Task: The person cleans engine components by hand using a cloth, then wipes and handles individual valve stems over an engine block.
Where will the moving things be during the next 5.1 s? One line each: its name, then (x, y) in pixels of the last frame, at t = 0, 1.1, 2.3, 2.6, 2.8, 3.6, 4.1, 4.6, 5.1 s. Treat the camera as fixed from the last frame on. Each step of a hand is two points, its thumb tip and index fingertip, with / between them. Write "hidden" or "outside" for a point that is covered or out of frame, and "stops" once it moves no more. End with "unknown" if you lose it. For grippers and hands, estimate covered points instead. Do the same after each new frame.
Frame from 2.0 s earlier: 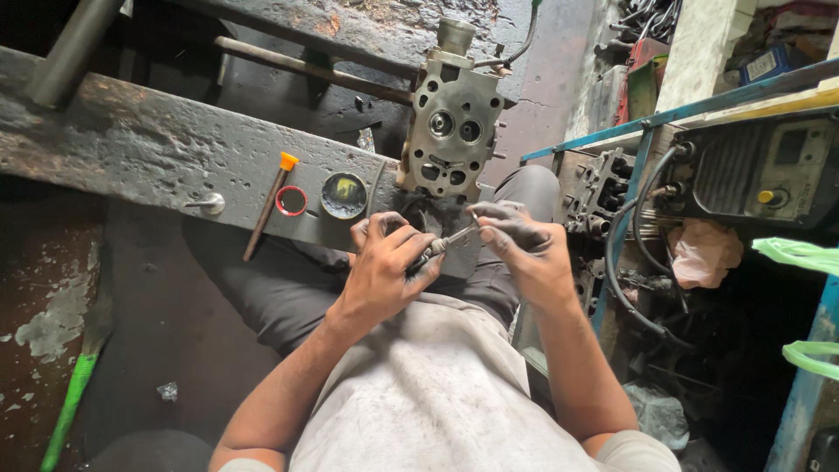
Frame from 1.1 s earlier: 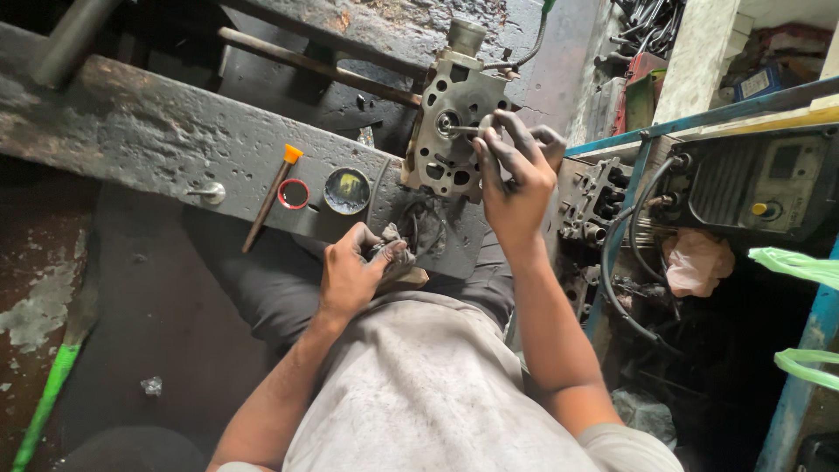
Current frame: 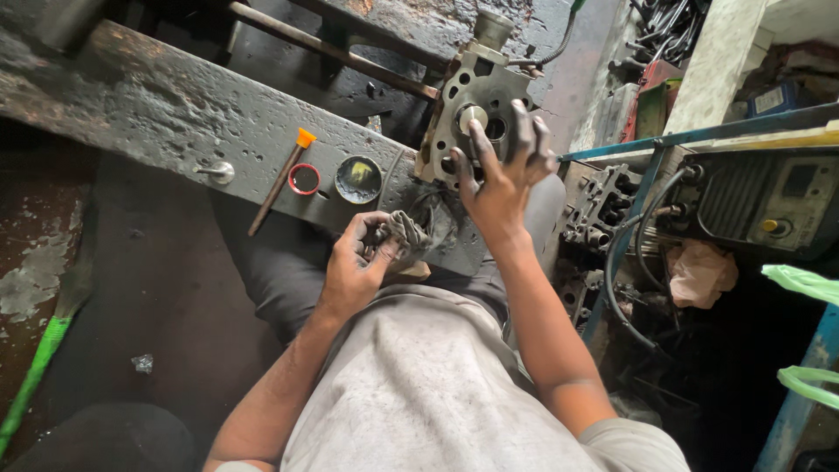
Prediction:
dirty grey cloth: (409, 233) (453, 233) (471, 155) (470, 210) (446, 237) (462, 269) (409, 285) (440, 288) (445, 305)
steel engine valve, smaller head: (218, 172) (218, 172) (218, 172) (218, 172) (207, 175) (445, 206) (376, 244) (406, 252) (423, 269)
left hand: (397, 241)/(391, 222) (415, 204)/(419, 200) (246, 213)/(230, 211) (209, 181)/(175, 173) (217, 168)/(182, 163) (401, 309)/(412, 284) (405, 265)/(409, 265) (380, 260)/(378, 227) (417, 275)/(400, 257)
right hand: (456, 151)/(471, 121) (475, 245)/(477, 238) (476, 181)/(467, 152) (470, 208)/(462, 187) (441, 221)/(440, 216) (470, 268)/(464, 225) (423, 286)/(413, 284) (449, 300)/(431, 269) (434, 282)/(425, 262)

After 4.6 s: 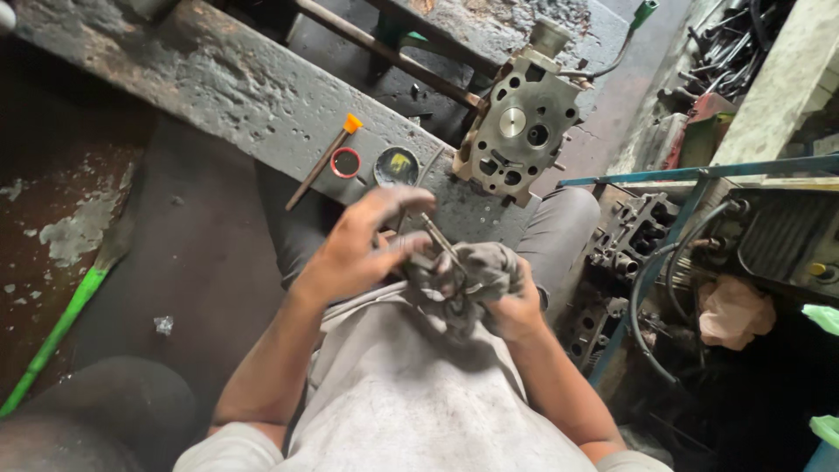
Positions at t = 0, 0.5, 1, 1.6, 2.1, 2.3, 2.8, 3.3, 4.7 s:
dirty grey cloth: (469, 278) (472, 293) (443, 215) (469, 221) stops
steel engine valve, smaller head: (439, 239) (454, 258) (296, 185) (283, 202) (285, 200) (285, 200) (287, 202) (285, 199) (422, 227)
left hand: (418, 238)/(420, 206) (455, 253)/(439, 235) (276, 176)/(279, 171) (263, 190)/(266, 192) (265, 188)/(268, 190) (266, 189)/(267, 190) (267, 191)/(270, 193) (263, 189)/(265, 192) (420, 231)/(421, 200)
right hand: (477, 289)/(464, 256) (463, 272)/(456, 252) (442, 228)/(445, 200) (395, 209)/(394, 180) (395, 207)/(397, 180) (412, 201)/(400, 180) (408, 200)/(395, 183) (406, 200)/(401, 178) (469, 315)/(483, 220)

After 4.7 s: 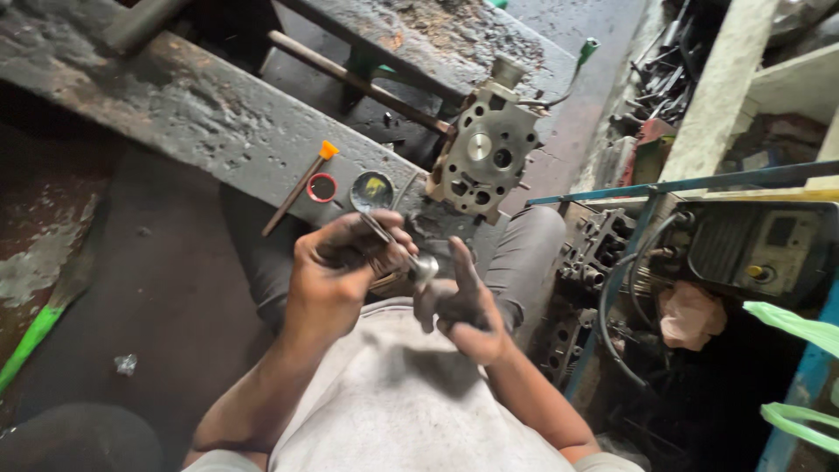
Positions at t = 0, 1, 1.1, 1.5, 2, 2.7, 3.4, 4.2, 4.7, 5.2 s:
steel engine valve, smaller head: (400, 246) (460, 281) (459, 281) (449, 273) (440, 271) (438, 264) (438, 255) (430, 258) (431, 258) (420, 254)
left hand: (398, 249)/(398, 221) (445, 277)/(461, 267) (443, 275)/(462, 266) (432, 268)/(450, 259) (428, 266)/(441, 256) (429, 262)/(436, 245) (436, 258)/(428, 235) (429, 257)/(419, 241) (433, 253)/(419, 242) (425, 246)/(409, 239)
right hand: (448, 329)/(456, 238) (469, 310)/(516, 280) (460, 304)/(497, 272) (456, 301)/(465, 257) (450, 299)/(429, 296) (463, 294)/(434, 285) (464, 285)/(443, 255) (450, 287)/(473, 240) (442, 279)/(437, 261) (444, 279)/(430, 254)

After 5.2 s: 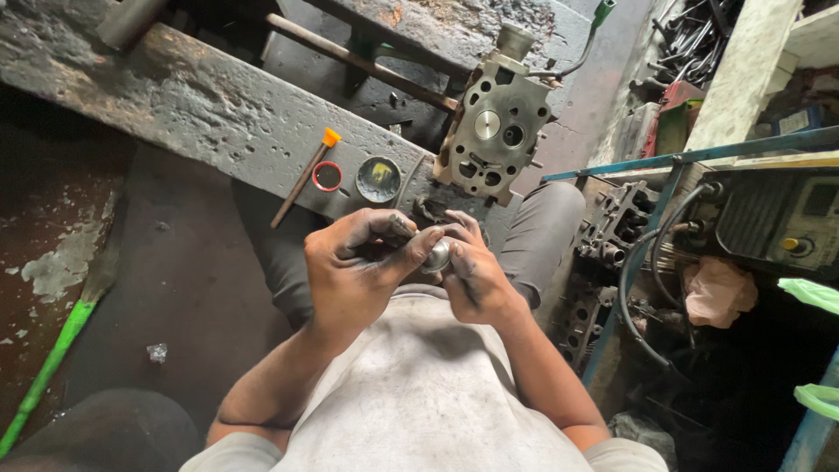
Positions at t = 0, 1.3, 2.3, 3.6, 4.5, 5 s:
steel engine valve, smaller head: (423, 245) (190, 256) (367, 233) (375, 233) (405, 237) (402, 235)
left hand: (428, 237)/(411, 231) (191, 243)/(187, 261) (364, 229)/(361, 215) (359, 242)/(368, 222) (389, 235)/(397, 226) (395, 233)/(394, 218)
right hand: (453, 268)/(436, 244) (353, 231)/(322, 173) (444, 299)/(414, 221) (457, 264)/(413, 235) (437, 261)/(436, 217) (431, 265)/(423, 266)

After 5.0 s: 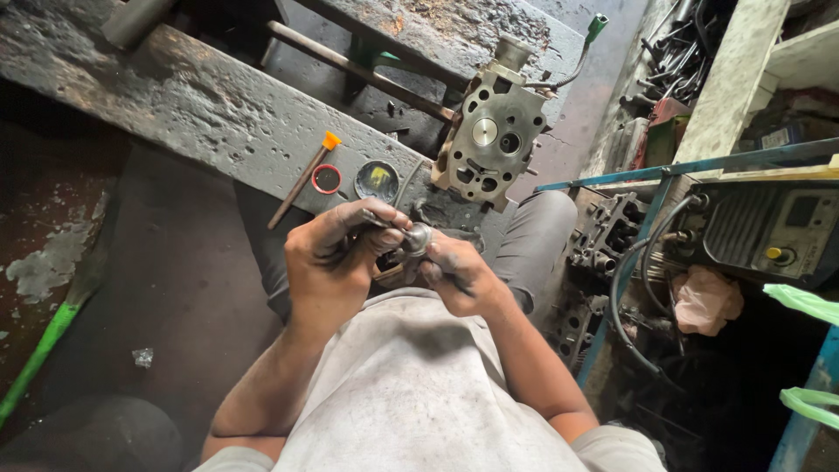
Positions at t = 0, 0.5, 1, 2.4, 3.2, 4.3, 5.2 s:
steel engine valve, smaller head: (400, 231) (371, 217) (339, 204) (420, 231) (398, 191) (432, 159) (517, 150)
left hand: (393, 229)/(393, 213) (369, 204)/(352, 193) (339, 189)/(320, 185) (398, 256)/(415, 244) (338, 238)/(328, 230) (284, 229)/(291, 225) (286, 227)/(296, 226)
right hand: (427, 263)/(419, 263) (452, 252)/(441, 202) (426, 235)/(430, 220) (430, 241)/(432, 207) (401, 201)/(427, 181) (433, 163)/(442, 160) (507, 155)/(520, 147)

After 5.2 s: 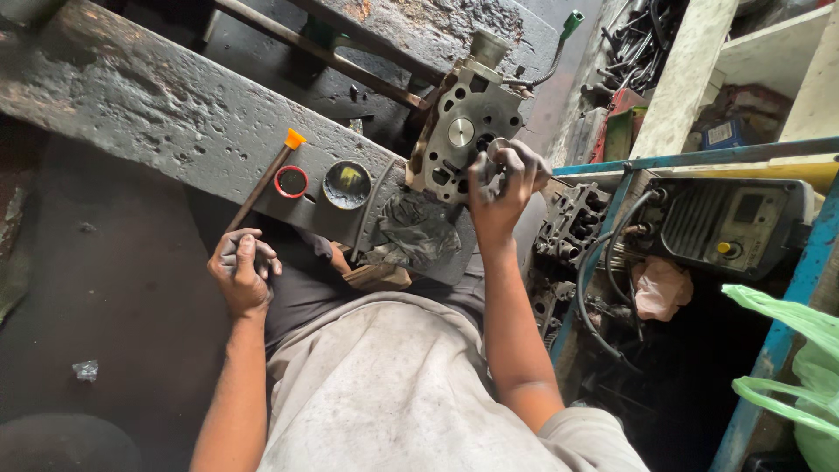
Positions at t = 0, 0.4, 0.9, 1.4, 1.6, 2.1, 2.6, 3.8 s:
dirty grey cloth: (417, 231) (417, 231) (417, 229) (431, 237) (444, 238) (445, 231) (450, 241) (421, 236)
left hand: (248, 237)/(259, 235) (248, 237)/(260, 235) (266, 240)/(275, 237) (402, 258)/(388, 222) (424, 253)/(406, 229) (414, 258)/(407, 237) (433, 242)/(427, 229) (407, 201)/(406, 194)
right hand: (484, 159)/(497, 151) (474, 172)/(488, 157) (418, 257)/(415, 231) (454, 234)/(456, 236) (466, 238)/(463, 233) (489, 242)/(496, 229) (455, 249)/(445, 252) (422, 276)/(419, 243)

